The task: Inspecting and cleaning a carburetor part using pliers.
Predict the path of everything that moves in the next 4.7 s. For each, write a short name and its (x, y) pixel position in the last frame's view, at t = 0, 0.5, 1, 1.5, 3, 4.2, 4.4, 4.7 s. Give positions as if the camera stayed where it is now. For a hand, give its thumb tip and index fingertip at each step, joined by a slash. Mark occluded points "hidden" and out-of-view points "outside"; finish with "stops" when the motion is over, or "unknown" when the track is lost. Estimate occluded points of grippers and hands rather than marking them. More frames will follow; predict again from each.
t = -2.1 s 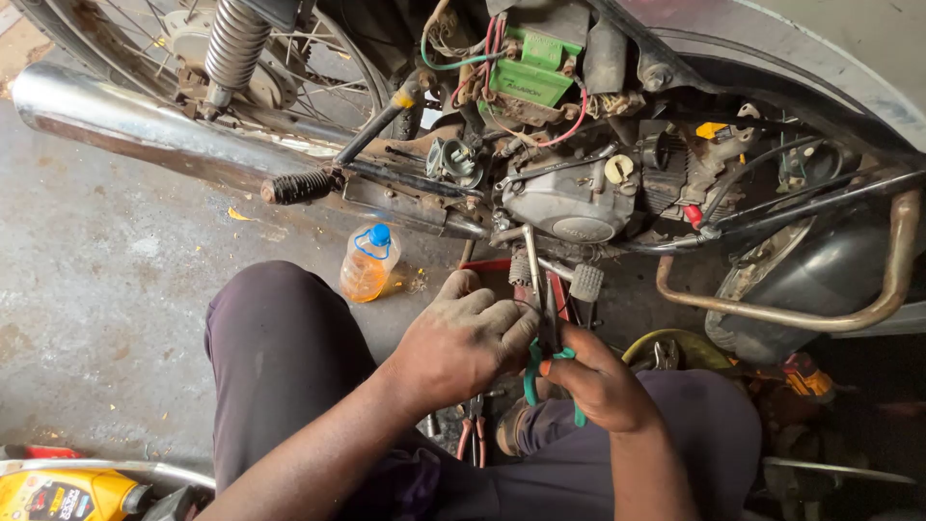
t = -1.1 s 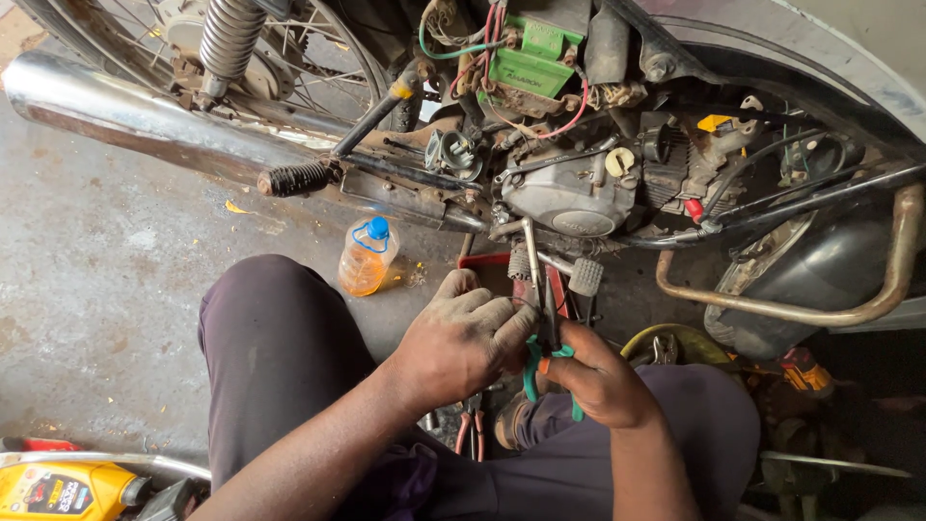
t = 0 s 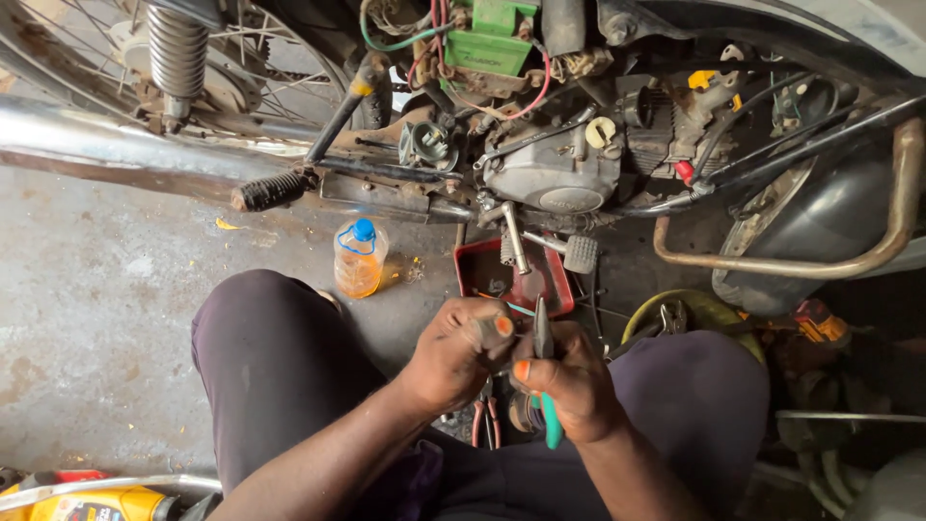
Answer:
green-handled long-nose pliers: (544, 355) (623, 353) (522, 336) (518, 335) (502, 314) (508, 318) (514, 319) (525, 293)
thin black wire piece: (521, 333) (471, 285) (485, 294) (488, 294) (449, 275) (472, 289) (472, 288) (484, 301)
left hand: (504, 323)/(482, 355) (436, 278)/(426, 313) (461, 293)/(441, 321) (465, 290)/(458, 320) (406, 255)/(403, 282) (442, 271)/(421, 298) (438, 271)/(419, 299) (465, 278)/(458, 312)
right hand: (528, 371)/(540, 382) (631, 322)/(624, 323) (504, 361)/(478, 311) (502, 355)/(480, 325) (502, 325)/(501, 305) (496, 340)/(490, 326) (495, 335)/(480, 315) (504, 305)/(494, 298)

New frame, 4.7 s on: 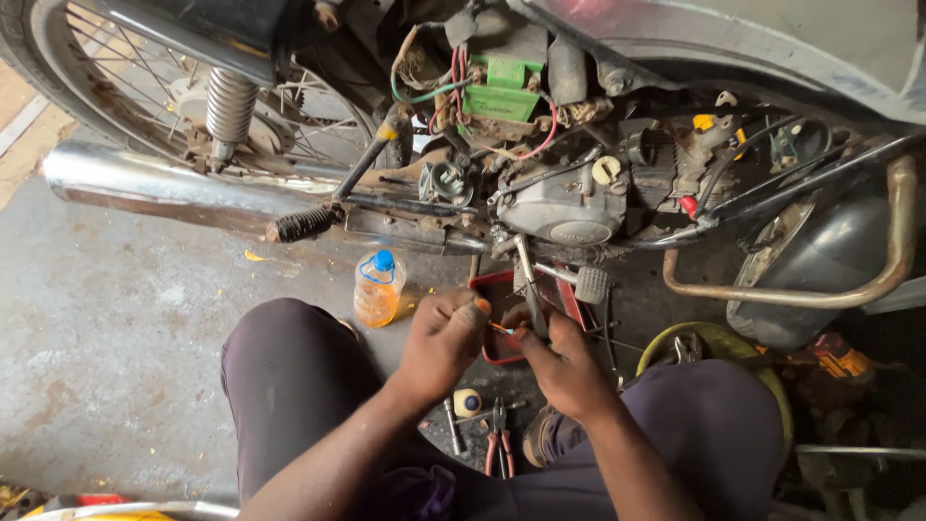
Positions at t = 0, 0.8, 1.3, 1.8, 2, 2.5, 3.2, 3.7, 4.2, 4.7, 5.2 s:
green-handled long-nose pliers: (538, 320) (509, 352) (538, 339) (502, 342) (499, 345) (587, 289) (509, 363) (506, 365) (507, 361) (532, 369) (586, 402)
thin black wire piece: (499, 327) (467, 329) (452, 333) (474, 330) (474, 333) (474, 332) (475, 329) (487, 348) (491, 351) (494, 367) (461, 314)
left hand: (481, 305)/(474, 338) (445, 336)/(424, 345) (435, 343)/(418, 340) (463, 380)/(450, 351) (459, 374)/(449, 353) (445, 359)/(428, 346) (457, 336)/(431, 348) (478, 353)/(480, 360) (480, 365)/(476, 378) (480, 360)/(453, 369) (390, 294)/(378, 325)
right hand: (518, 332)/(508, 325) (509, 371)/(499, 323) (539, 360)/(523, 314) (527, 361)/(514, 301) (521, 361)/(506, 305) (577, 308)/(570, 296) (489, 372)/(476, 334) (491, 370)/(472, 351) (490, 371)/(468, 343) (516, 379)/(523, 372) (583, 373)/(572, 349)

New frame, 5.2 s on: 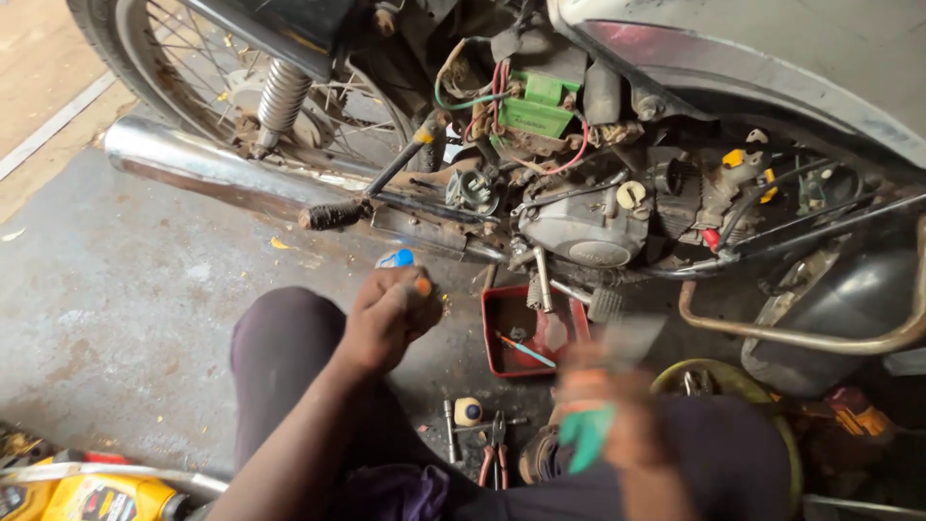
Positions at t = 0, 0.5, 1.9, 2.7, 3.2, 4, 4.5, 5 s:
green-handled long-nose pliers: (598, 405) (448, 416) (438, 416) stops
thin black wire piece: (484, 312) (457, 260) (535, 322) (534, 318) (537, 312) (628, 298) (648, 290) (663, 282)
left hand: (419, 287)/(404, 315) (437, 268)/(455, 289) (525, 341)/(520, 335) (514, 339)/(516, 328) (516, 332)/(514, 330) (516, 265)/(520, 266) (584, 215)/(570, 205) (579, 198)/(567, 211)
right hand: (595, 382)/(586, 359) (429, 405)/(426, 389) (553, 311)/(547, 312) (570, 311)/(559, 310) (574, 310)/(564, 309) (640, 311)/(642, 298) (659, 293)/(659, 281) (651, 295)/(649, 284)

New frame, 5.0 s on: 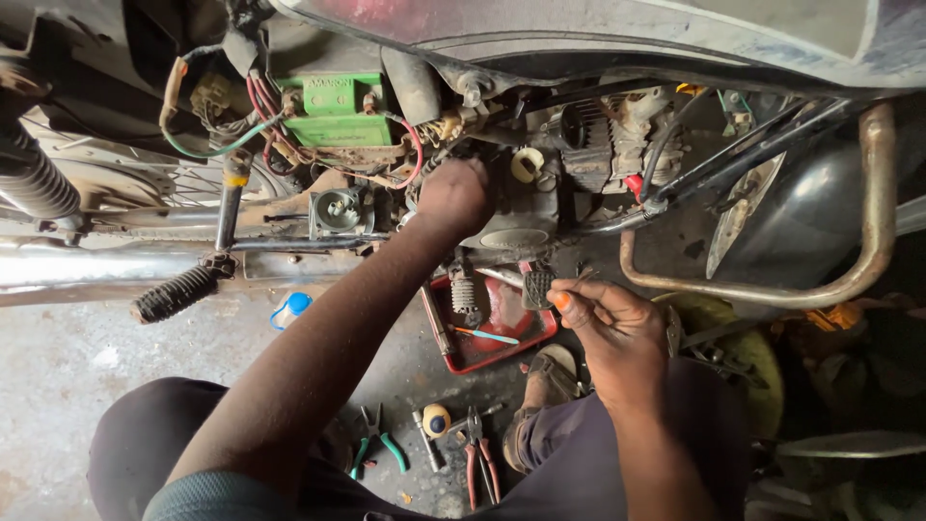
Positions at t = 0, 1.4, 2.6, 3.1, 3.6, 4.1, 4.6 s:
thin black wire piece: (576, 281) (434, 337) (426, 349) (433, 348) stops
small brass carburetor jet: hidden (399, 346) (410, 346) (421, 351) (361, 309) (385, 336) (394, 335)
left hand: (485, 172)/(477, 189) (405, 357)/(396, 350) (398, 345)/(403, 348) (410, 361)/(418, 351) (355, 321)/(360, 278) (363, 332)/(382, 307) (370, 331)/(390, 304)
right hand: (562, 301)/(561, 284) (437, 363)/(431, 342) (441, 356)/(429, 345) (444, 355)/(432, 344) (446, 358)/(444, 352) (443, 373)/(447, 359) (445, 369)/(451, 356)

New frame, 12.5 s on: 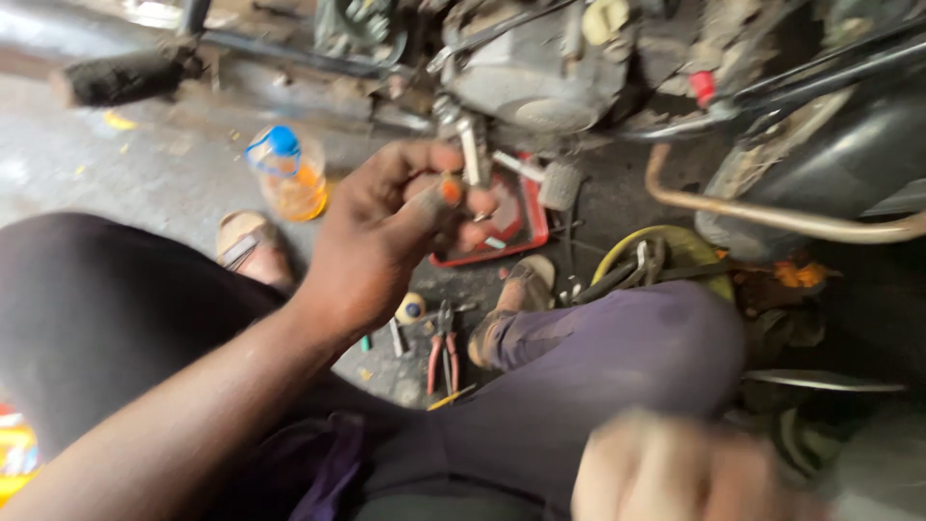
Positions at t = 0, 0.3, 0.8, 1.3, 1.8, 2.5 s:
small brass carburetor jet: (475, 216) (478, 210) (486, 200) (494, 188) (513, 198) (405, 95)
left hand: (441, 183)/(453, 161) (438, 182)/(449, 161) (706, 225)/(706, 215) (466, 189)/(492, 190) (511, 209)/(530, 182) (387, 93)/(408, 103)
right hand: outside (691, 339)/(681, 321) (572, 206)/(557, 196) (577, 255)/(579, 236) (564, 238)/(570, 221) (550, 254)/(554, 237)

